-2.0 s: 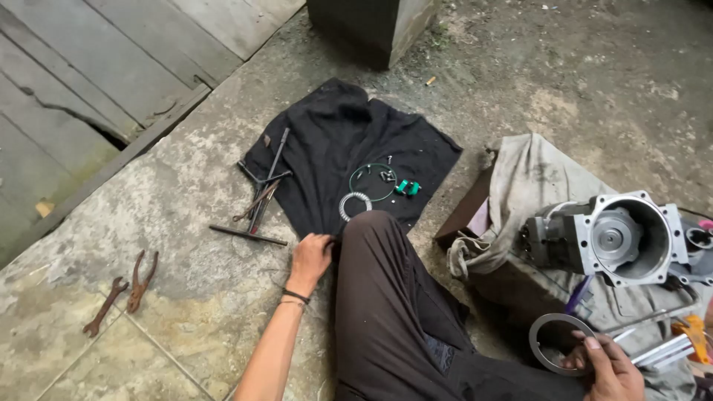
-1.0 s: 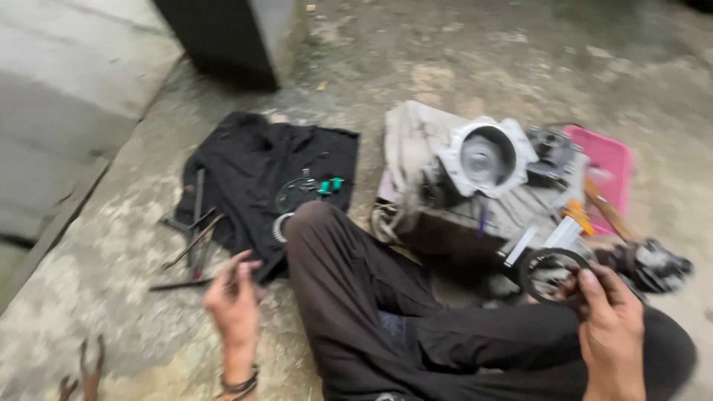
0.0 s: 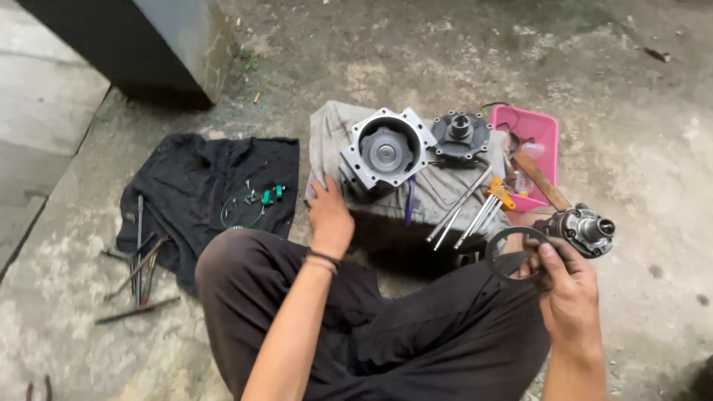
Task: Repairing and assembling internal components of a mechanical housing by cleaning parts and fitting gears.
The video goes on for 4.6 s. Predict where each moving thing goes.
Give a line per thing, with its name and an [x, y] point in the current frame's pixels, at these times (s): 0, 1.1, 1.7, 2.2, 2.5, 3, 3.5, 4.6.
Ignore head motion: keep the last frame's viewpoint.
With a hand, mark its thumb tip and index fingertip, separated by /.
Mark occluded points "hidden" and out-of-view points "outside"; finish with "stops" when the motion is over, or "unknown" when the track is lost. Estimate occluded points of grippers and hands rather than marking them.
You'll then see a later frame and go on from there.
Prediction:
large flat metal washer: [519, 255] [449, 209] [438, 187] [387, 135] [384, 139] [378, 145] [377, 151] [423, 126]
left hand: [337, 203]/[326, 177] [304, 176]/[310, 187] [282, 182]/[270, 178] [353, 126]/[355, 115] [366, 135]/[369, 114] [362, 149]/[366, 132] [358, 151]/[366, 139] [387, 118]/[386, 119]
right hand: [545, 249]/[533, 243] [482, 206]/[471, 205] [467, 198]/[460, 184] [409, 142]/[412, 134] [406, 144]/[407, 140] [396, 149]/[394, 137] [400, 147]/[390, 138] [446, 123]/[439, 114]

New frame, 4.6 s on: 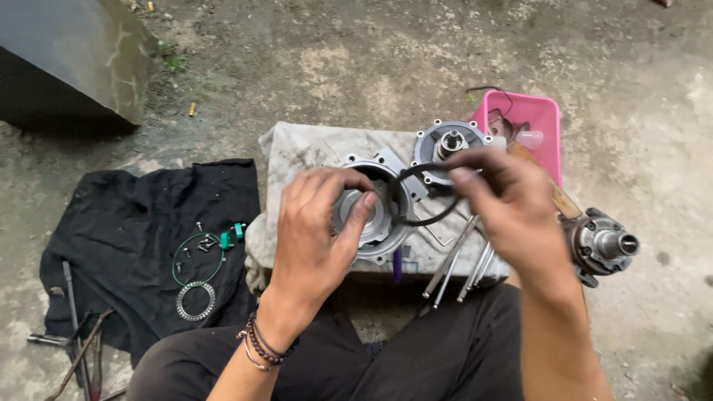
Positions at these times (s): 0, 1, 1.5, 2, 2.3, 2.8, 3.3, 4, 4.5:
large flat metal washer: [427, 195] [438, 220] stops
needle roller bearing ring: [196, 301] [196, 301] [196, 301] [198, 290] [202, 293] [184, 271] [199, 268] stops
smaller dark metal washer: hidden hidden hidden hidden hidden [196, 292] [196, 292] [205, 296] [165, 280]
left hand: [375, 196]/[373, 194] [108, 284]/[114, 284] [197, 285]/[189, 272] [188, 288]/[181, 285] [194, 289]/[182, 283] [172, 275]/[175, 277] [196, 288]/[184, 276] [199, 289]/[186, 281] [168, 257]/[163, 264]
right hand: [457, 178]/[446, 163] [465, 227]/[476, 209] [496, 263]/[503, 245] [460, 273]/[466, 255] [458, 285]/[465, 264] [458, 292]/[464, 274] [419, 307]/[423, 285] [380, 334]/[381, 307] [357, 336]/[355, 308]

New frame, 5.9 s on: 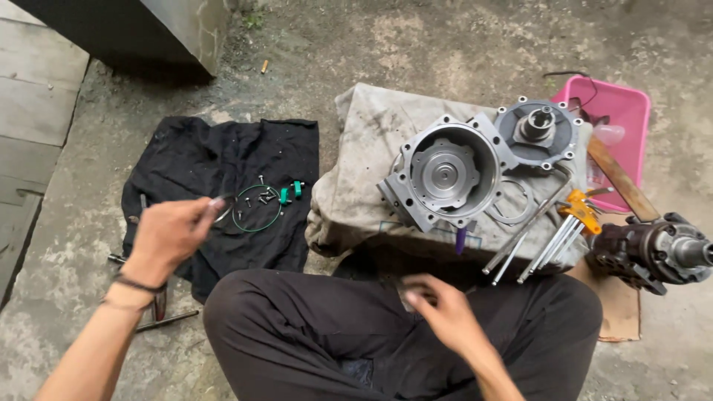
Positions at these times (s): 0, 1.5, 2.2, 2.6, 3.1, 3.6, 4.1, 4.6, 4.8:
needle roller bearing ring: [219, 209] [379, 259] [404, 261] [383, 241] [394, 274] [393, 264] [377, 270] [392, 267] [395, 264]
smaller dark metal washer: [218, 212] [415, 289] [427, 285] [428, 284] [426, 280] [421, 280] [435, 274] [424, 276] [415, 281]
stained light grey cloth: [440, 189] [441, 206] [453, 214] [451, 215] [453, 214] [450, 213] [466, 227] [454, 216] [452, 214]
left hand: [217, 206]/[202, 218] [366, 267]/[385, 272] [399, 267]/[405, 274] [380, 257]/[406, 259] [405, 286]/[413, 292] [402, 273]/[400, 297] [389, 286]/[404, 274] [406, 276]/[405, 304] [411, 271]/[389, 300]
right hand: [410, 299]/[406, 283] [427, 298]/[426, 276] [423, 279]/[424, 263] [423, 286]/[429, 281] [426, 284]/[422, 281] [429, 270]/[422, 257] [440, 279]/[453, 282] [427, 271]/[431, 261] [423, 272]/[423, 261]

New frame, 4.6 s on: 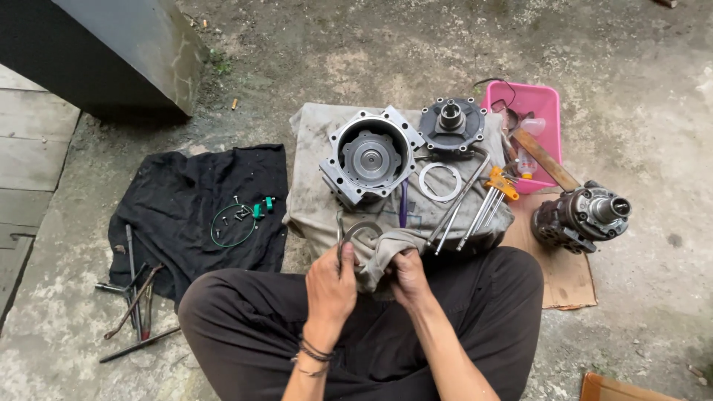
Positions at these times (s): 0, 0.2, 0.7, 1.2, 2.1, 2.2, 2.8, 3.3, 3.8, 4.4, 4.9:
needle roller bearing ring: [340, 242] [343, 240] [341, 243] [346, 241] [345, 237] [342, 236] [337, 230] [342, 242] [341, 244] [331, 253] [307, 239]
smaller dark metal washer: [363, 243] [359, 250] [365, 234] [378, 222] [368, 227] [365, 230] [357, 236] [360, 244] [362, 253] [357, 273] [385, 221]
stained light grey cloth: [394, 200] [394, 201] [394, 197] [399, 194] [397, 195] [395, 195] [393, 197] [395, 197] [396, 199] [393, 183] [393, 183]
left hand: [347, 242]/[353, 271] [352, 240]/[338, 269] [350, 247]/[354, 261] [364, 243]/[363, 242] [353, 238]/[360, 242] [348, 232]/[356, 248] [343, 230]/[341, 238] [347, 244]/[341, 256] [346, 246]/[347, 256] [322, 264]/[339, 286] [317, 248]/[333, 253]
right hand: [381, 253]/[383, 244] [379, 255]/[378, 247] [387, 247]/[384, 244] [398, 238]/[395, 236] [389, 245]/[386, 243] [390, 244]/[383, 239] [374, 260]/[368, 254] [380, 248]/[371, 238] [383, 254]/[380, 244] [407, 269]/[394, 261] [408, 230]/[404, 216]

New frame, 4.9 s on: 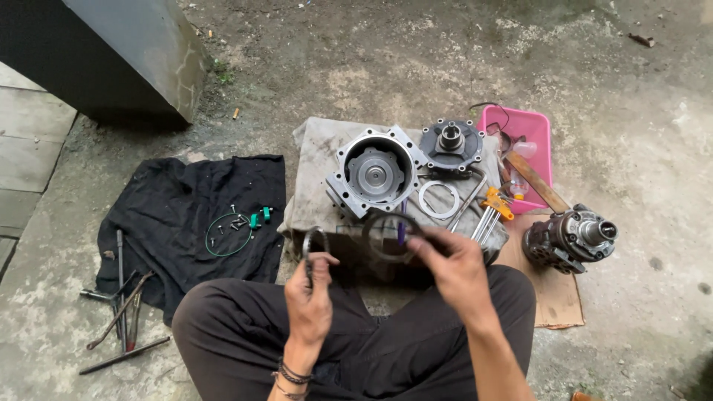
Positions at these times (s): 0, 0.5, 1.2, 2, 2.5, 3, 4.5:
needle roller bearing ring: [314, 252] [303, 246] [305, 250] [308, 253] [327, 263] [410, 297] [400, 271]
smaller dark metal washer: [391, 236] [385, 164] [376, 173] [374, 175] [385, 173] stops
stained light grey cloth: [393, 200] [393, 200] [393, 200] [393, 200] [393, 200] [393, 200] [404, 221]
left hand: [324, 261]/[338, 266] [306, 255]/[322, 263] [309, 255]/[320, 264] [313, 256]/[323, 265] [308, 273]/[323, 289] [351, 277]/[352, 268] [382, 284]/[389, 271]
right hand: [413, 246]/[409, 232] [406, 159]/[403, 156] [387, 157]/[397, 159] [365, 190]/[389, 166] [369, 193]/[383, 166] [426, 297]/[418, 290] [417, 274]/[417, 267]

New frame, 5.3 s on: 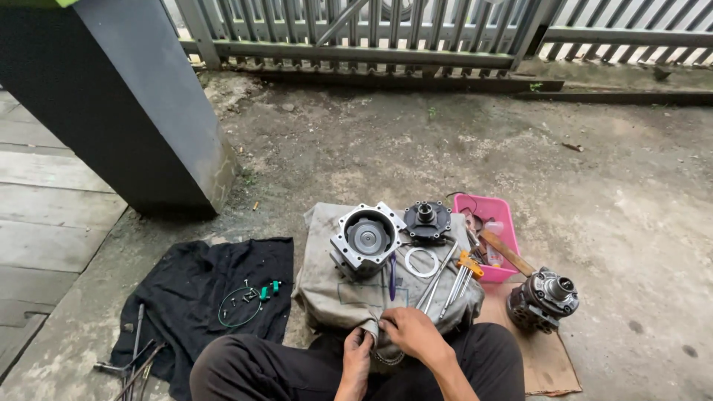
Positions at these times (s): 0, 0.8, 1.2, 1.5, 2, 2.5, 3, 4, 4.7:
needle roller bearing ring: [387, 344] [389, 336] [392, 332] [392, 343] [385, 334] [385, 324] stops
right hand: [383, 324]/[385, 320] [389, 319]/[388, 319] [396, 323]/[395, 316] [389, 329]/[389, 324] [391, 323]/[389, 316] [394, 316]/[392, 308] [397, 322]/[395, 315] [394, 318]/[394, 304] [394, 316]/[393, 308]

